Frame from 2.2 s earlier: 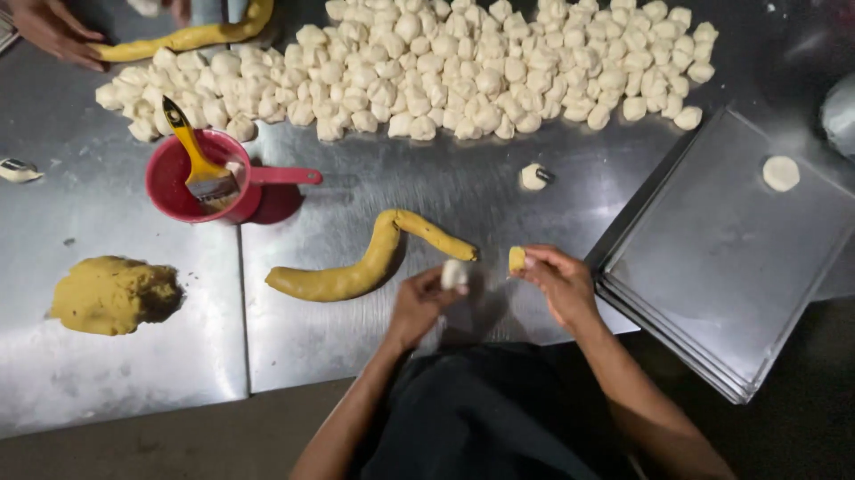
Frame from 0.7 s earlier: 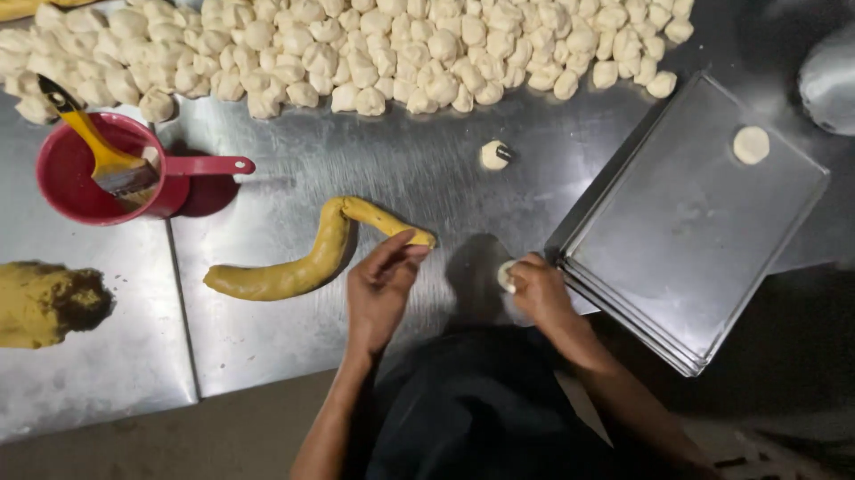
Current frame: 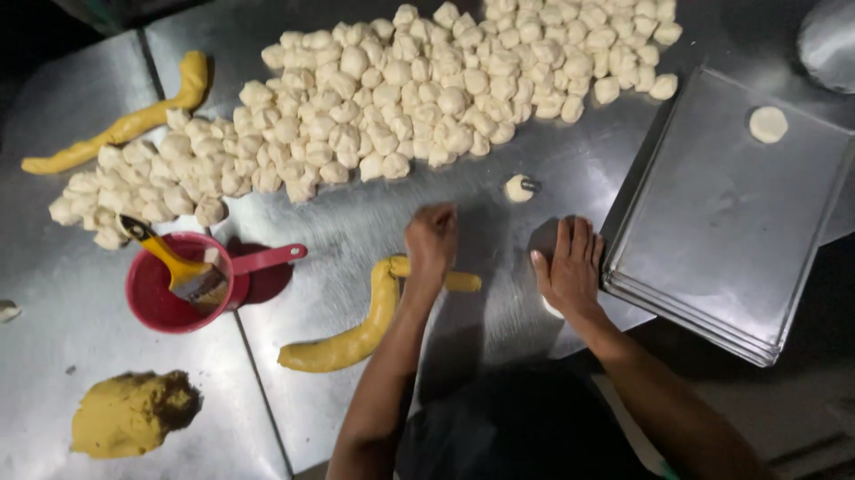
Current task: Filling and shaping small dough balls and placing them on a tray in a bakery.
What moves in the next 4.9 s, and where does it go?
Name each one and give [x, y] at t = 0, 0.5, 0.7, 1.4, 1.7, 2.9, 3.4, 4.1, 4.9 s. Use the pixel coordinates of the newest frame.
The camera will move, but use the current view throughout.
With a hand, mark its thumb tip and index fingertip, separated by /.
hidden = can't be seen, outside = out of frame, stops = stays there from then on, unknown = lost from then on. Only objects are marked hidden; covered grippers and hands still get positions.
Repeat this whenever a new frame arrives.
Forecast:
white dough ball: [552, 305] [668, 262] [724, 193] [751, 145] stops
white dough ball: hidden [441, 108] [494, 220] [442, 304] [419, 352] [529, 292] [540, 275] [532, 273] [542, 291]
small piece of yellow filling: hidden hidden hidden hidden [469, 267] [533, 299] hidden hidden hidden
left hand: [452, 214]/[450, 205] [463, 95]/[468, 83] [509, 207]/[507, 196] [453, 305]/[442, 291] [428, 358]/[418, 344] [544, 310]/[535, 281] [554, 285]/[556, 274] [432, 320]/[427, 299] [465, 153]/[463, 133]
right hand: [536, 255]/[566, 222] [675, 268]/[645, 259] [703, 211]/[715, 195] [699, 178]/[705, 162] [470, 281]/[471, 257] [543, 298]/[536, 266] [559, 274]/[548, 267] [520, 253]/[525, 232] [535, 292]/[548, 282]

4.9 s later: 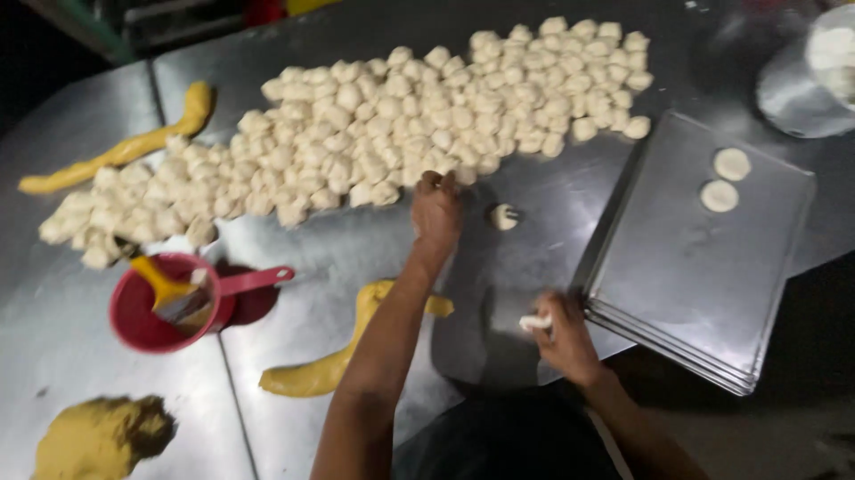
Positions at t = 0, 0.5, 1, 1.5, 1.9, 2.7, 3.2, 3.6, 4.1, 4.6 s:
white dough ball: [536, 323] [683, 260] [700, 217] [711, 217] stops
white dough ball: [437, 183] [485, 239] [472, 307] [403, 355] [363, 410] [518, 316] [553, 296] [533, 296] [542, 305] [531, 316]
small piece of yellow filling: hidden hidden hidden hidden [453, 300] [526, 323] hidden hidden hidden hidden
left hand: [457, 191]/[455, 172] [496, 233]/[494, 222] [477, 301]/[467, 288] [408, 353]/[402, 340] [359, 412]/[362, 404] [533, 342]/[521, 306] [559, 304]/[548, 290] [555, 323]/[533, 283] [445, 345]/[440, 315] [412, 271]/[409, 260]
right hand: [529, 324]/[541, 313] [683, 269]/[687, 255] [674, 240]/[693, 215] [527, 288]/[520, 283] [444, 308]/[450, 296] [541, 326]/[534, 314] [579, 306]/[571, 283] [560, 313]/[551, 295] [543, 295]/[544, 275] [511, 270]/[544, 235]

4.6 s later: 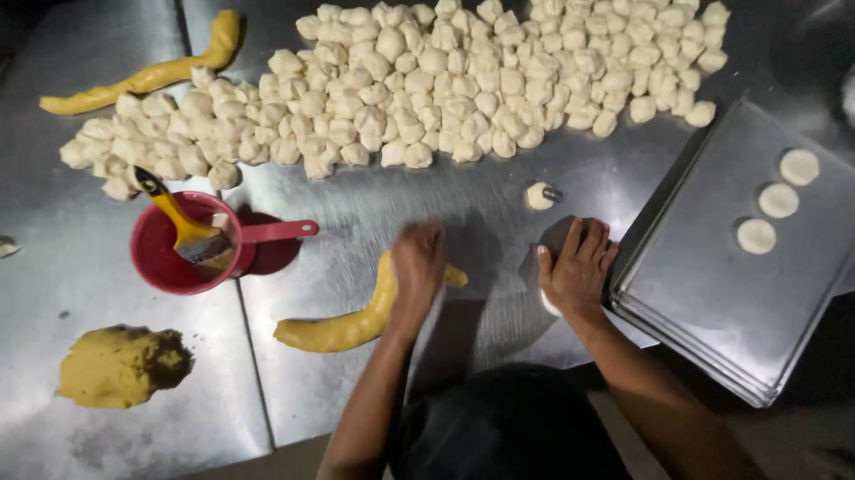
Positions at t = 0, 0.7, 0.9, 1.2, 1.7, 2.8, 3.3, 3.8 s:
white dough ball: [550, 301] [724, 278] [731, 257] [748, 251] [741, 267] stops
white dough ball: hidden [500, 227] [538, 267] [537, 273] [389, 327] [542, 308] [605, 298] [542, 296]
left hand: [438, 237]/[437, 225] [498, 224]/[491, 218] [542, 266]/[534, 255] [539, 272]/[522, 252] [387, 328]/[383, 319] [535, 309]/[533, 294] [592, 316]/[600, 284] [497, 322]/[497, 288]
right hand: [538, 251]/[580, 220] [729, 289]/[726, 273] [722, 271]/[735, 255] [729, 277]/[741, 253] [495, 274]/[498, 257] [553, 309]/[543, 292] [609, 307]/[613, 287] [545, 307]/[544, 297]

